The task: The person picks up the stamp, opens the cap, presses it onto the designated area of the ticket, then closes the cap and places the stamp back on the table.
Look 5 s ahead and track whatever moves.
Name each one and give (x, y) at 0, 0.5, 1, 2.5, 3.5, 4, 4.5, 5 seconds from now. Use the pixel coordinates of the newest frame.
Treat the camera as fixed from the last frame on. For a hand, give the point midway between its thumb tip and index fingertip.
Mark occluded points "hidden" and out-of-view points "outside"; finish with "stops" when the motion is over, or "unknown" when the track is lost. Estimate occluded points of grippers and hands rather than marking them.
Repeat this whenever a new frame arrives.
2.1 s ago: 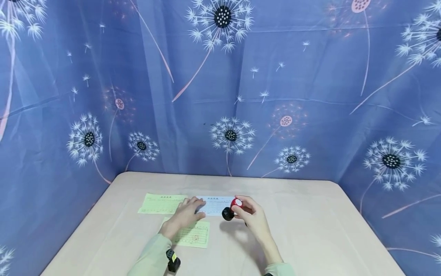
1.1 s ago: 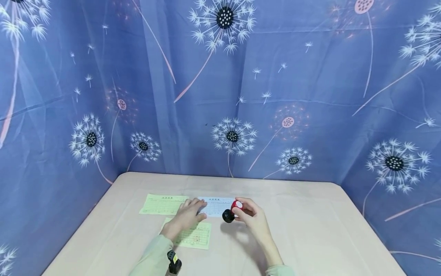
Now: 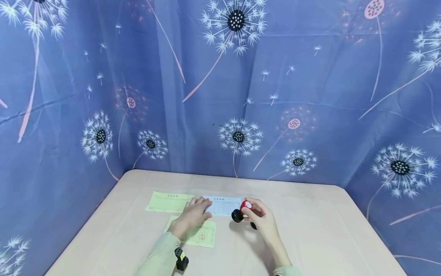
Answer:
red and black stamp: (241, 211) (240, 211) (241, 211) (243, 211) (242, 203) (239, 201) (234, 202) (232, 202)
right hand: (247, 205) (245, 205) (246, 204) (248, 205) (246, 198) (240, 196) (235, 196) (231, 197)

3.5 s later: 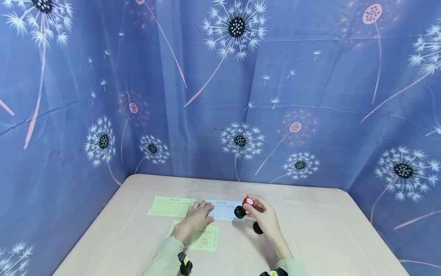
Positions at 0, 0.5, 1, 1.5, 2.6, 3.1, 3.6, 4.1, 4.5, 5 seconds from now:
red and black stamp: (244, 207) (241, 205) (236, 205) (234, 206) (234, 206) (234, 206) (234, 207) (234, 207) (234, 207) (236, 199)
right hand: (248, 201) (242, 199) (237, 200) (233, 201) (234, 202) (234, 202) (234, 202) (233, 202) (234, 201) (237, 192)

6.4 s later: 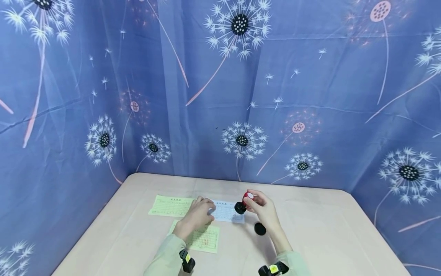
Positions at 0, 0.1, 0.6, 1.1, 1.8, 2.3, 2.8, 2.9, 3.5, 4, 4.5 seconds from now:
red and black stamp: (244, 203) (245, 203) (246, 203) (246, 203) (248, 205) (246, 205) (245, 206) (245, 205) (242, 205) (240, 204) (232, 200)
left hand: (218, 213) (218, 213) (212, 205) (195, 205) (173, 202) (167, 206) stops
right hand: (248, 195) (250, 195) (251, 195) (251, 196) (252, 197) (251, 197) (248, 198) (249, 198) (246, 197) (243, 195) (235, 193)

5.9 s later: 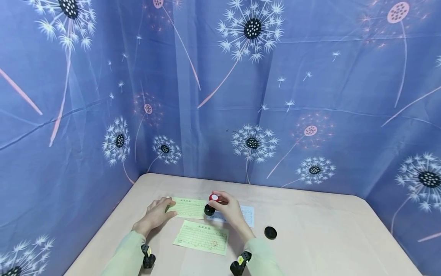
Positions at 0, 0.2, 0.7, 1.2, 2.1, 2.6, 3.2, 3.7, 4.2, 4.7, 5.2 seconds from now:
red and black stamp: (212, 205) (206, 206) (200, 204) (196, 206) stops
right hand: (212, 198) (207, 199) (199, 198) (194, 199) stops

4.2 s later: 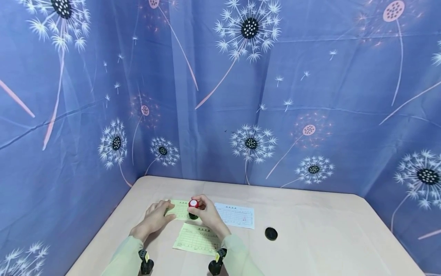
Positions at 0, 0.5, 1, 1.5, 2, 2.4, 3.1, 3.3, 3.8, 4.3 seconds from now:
red and black stamp: (194, 209) (194, 209) (194, 209) (194, 209) (194, 209) (202, 206) (212, 207) (214, 209) (224, 210) (228, 209)

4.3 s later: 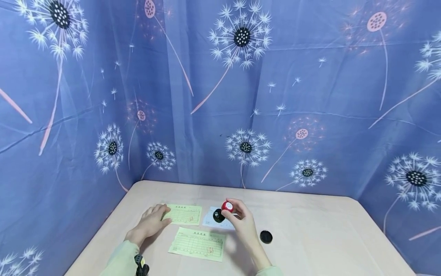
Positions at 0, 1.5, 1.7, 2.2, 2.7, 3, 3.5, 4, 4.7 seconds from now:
red and black stamp: (223, 212) (239, 202) (241, 201) (246, 199) (250, 199) (252, 198) (254, 198) (255, 198) (259, 197)
left hand: (173, 213) (210, 214) (220, 217) (239, 220) (250, 224) (256, 226) (265, 232) (265, 235) (268, 237)
right hand: (227, 206) (244, 196) (246, 195) (253, 193) (256, 193) (259, 192) (260, 192) (263, 191) (266, 191)

